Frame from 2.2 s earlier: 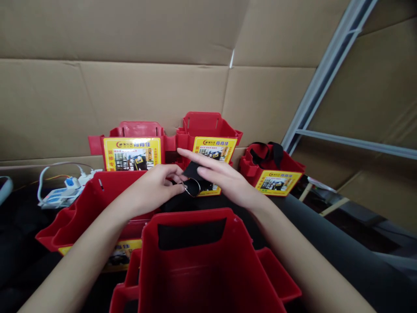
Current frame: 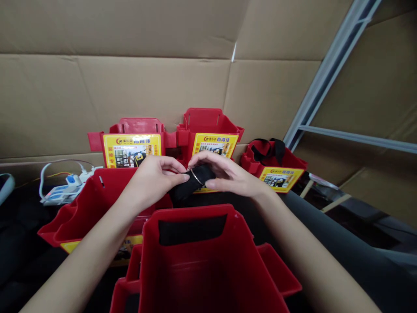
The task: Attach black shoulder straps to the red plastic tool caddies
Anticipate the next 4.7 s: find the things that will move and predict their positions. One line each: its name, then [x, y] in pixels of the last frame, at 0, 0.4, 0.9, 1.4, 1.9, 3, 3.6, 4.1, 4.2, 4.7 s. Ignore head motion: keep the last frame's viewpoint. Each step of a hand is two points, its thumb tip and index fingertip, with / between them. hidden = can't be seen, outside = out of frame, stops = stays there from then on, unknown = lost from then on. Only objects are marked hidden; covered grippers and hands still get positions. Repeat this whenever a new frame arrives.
black shoulder strap with metal rings: [194, 180] [195, 175] [193, 181] [191, 179] [191, 179] [190, 170] [190, 175] [204, 164] [204, 162] [204, 156]
left hand: [191, 177]/[189, 175] [172, 179]/[170, 178] [188, 178]/[179, 181] [180, 181]/[172, 181] [190, 181]/[180, 181] [191, 177]/[177, 180] [193, 181]/[175, 183] [194, 186]/[181, 187] [191, 180]/[178, 179] [184, 184]/[184, 182]
right hand: [200, 186]/[190, 168] [205, 181]/[199, 167] [198, 186]/[191, 171] [200, 182]/[195, 172] [195, 179]/[190, 169] [193, 163]/[190, 155] [188, 170]/[187, 166] [223, 135]/[224, 136] [225, 133]/[226, 134] [233, 130]/[239, 128]

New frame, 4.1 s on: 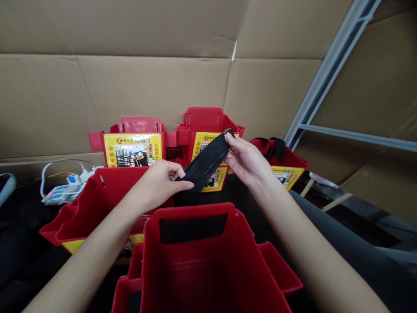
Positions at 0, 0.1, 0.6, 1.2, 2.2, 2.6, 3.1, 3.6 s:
red plastic tool caddy: [207, 263] [207, 263] [207, 263] [207, 263] [202, 277] [188, 281] [202, 275] [194, 289]
black shoulder strap with metal rings: [205, 163] [205, 160] [205, 155] [202, 150] [202, 211] [212, 205] [203, 230] [194, 219]
left hand: [195, 185]/[182, 186] [192, 179]/[179, 178] [185, 183]/[185, 181] [192, 172]/[194, 165] [178, 219]/[179, 220] [174, 222]/[176, 226] [168, 217]/[164, 229] [166, 212]/[179, 207]
right hand: [224, 134]/[224, 135] [226, 132]/[227, 133] [234, 129]/[240, 127] [223, 138]/[231, 130] [223, 218]/[230, 204] [221, 291]/[193, 278] [221, 202]/[204, 205] [214, 275]/[181, 268]

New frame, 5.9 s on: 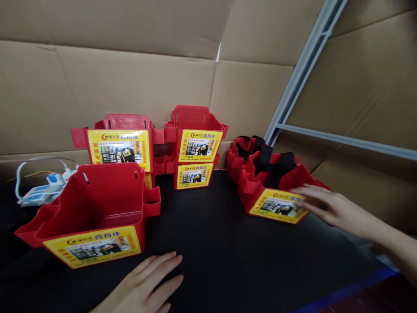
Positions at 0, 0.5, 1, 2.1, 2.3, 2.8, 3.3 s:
red plastic tool caddy: [279, 190] [272, 178] [263, 180] stops
red plastic tool caddy: [96, 216] [96, 216] [96, 216] [96, 216] [96, 216] [113, 212] [179, 205]
left hand: [167, 287]/[183, 275] [165, 288]/[182, 272] [172, 295]/[184, 243] [174, 282]/[185, 244] [161, 276]/[179, 260] [62, 225]/[63, 199] [136, 230]/[135, 196]
right hand: [297, 202]/[288, 196] [284, 176]/[280, 169] [196, 250]/[183, 217] [191, 237]/[178, 220] [191, 237]/[179, 218] [173, 207]/[169, 175] [214, 188]/[206, 182]

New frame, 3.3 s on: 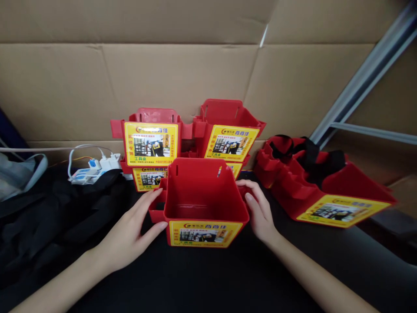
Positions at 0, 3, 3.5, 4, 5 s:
black shoulder strap with metal rings: hidden [106, 192] [106, 192] [112, 201] [196, 119]
pile of black straps: [65, 217] [65, 217] [65, 217] [13, 230] hidden

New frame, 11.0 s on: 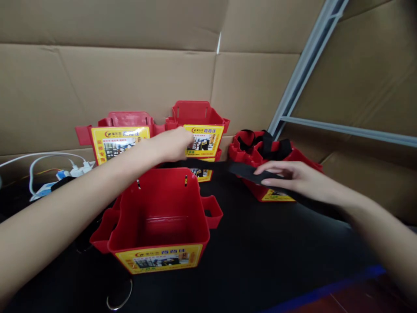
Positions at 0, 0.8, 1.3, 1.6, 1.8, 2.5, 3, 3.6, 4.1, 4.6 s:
red plastic tool caddy: [159, 221] [159, 221] [160, 220] [161, 221] [161, 220] [161, 221] [161, 220] [162, 224] [174, 219] [173, 221]
black shoulder strap with metal rings: [222, 169] [203, 169] [218, 171] [207, 184] [206, 183] [206, 184] [188, 183] [195, 172] [132, 209] [174, 182]
left hand: [189, 155]/[193, 150] [175, 154]/[174, 155] [175, 171]/[178, 169] [170, 174]/[176, 179] [169, 174]/[176, 178] [169, 176]/[179, 179] [171, 177]/[186, 170] [188, 181]/[183, 187] [80, 218]/[78, 232] [178, 186]/[178, 185]
right hand: [252, 178]/[245, 173] [232, 184]/[225, 182] [222, 175]/[217, 175] [192, 175]/[187, 179] [189, 175]/[183, 181] [186, 177]/[183, 182] [193, 181]/[181, 177] [195, 176]/[183, 166] [193, 177]/[179, 174] [182, 184]/[179, 186]

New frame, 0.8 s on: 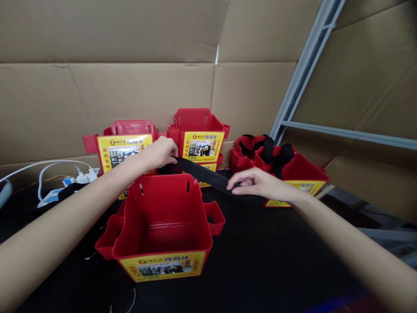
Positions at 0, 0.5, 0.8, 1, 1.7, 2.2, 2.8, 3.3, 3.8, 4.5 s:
red plastic tool caddy: [164, 228] [163, 227] [164, 227] [163, 227] [163, 228] [163, 227] [165, 231] [177, 225] [175, 227] [174, 232]
black shoulder strap with metal rings: [205, 175] [219, 177] [208, 190] [208, 189] [208, 190] [190, 190] [196, 179] [136, 215] [176, 189] [174, 176]
left hand: [177, 161]/[176, 161] [177, 178]/[180, 175] [173, 181]/[178, 185] [172, 180]/[179, 184] [172, 183]/[181, 185] [174, 184]/[187, 176] [190, 187]/[185, 194] [87, 224]/[85, 238] [180, 192]/[180, 192] [179, 182]/[180, 172]
right hand: [234, 190]/[227, 188] [223, 181]/[218, 181] [194, 181]/[189, 185] [191, 181]/[185, 187] [187, 183]/[185, 188] [195, 187]/[183, 183] [196, 182]/[185, 172] [195, 183]/[181, 181] [184, 191]/[181, 192] [186, 191]/[179, 190]

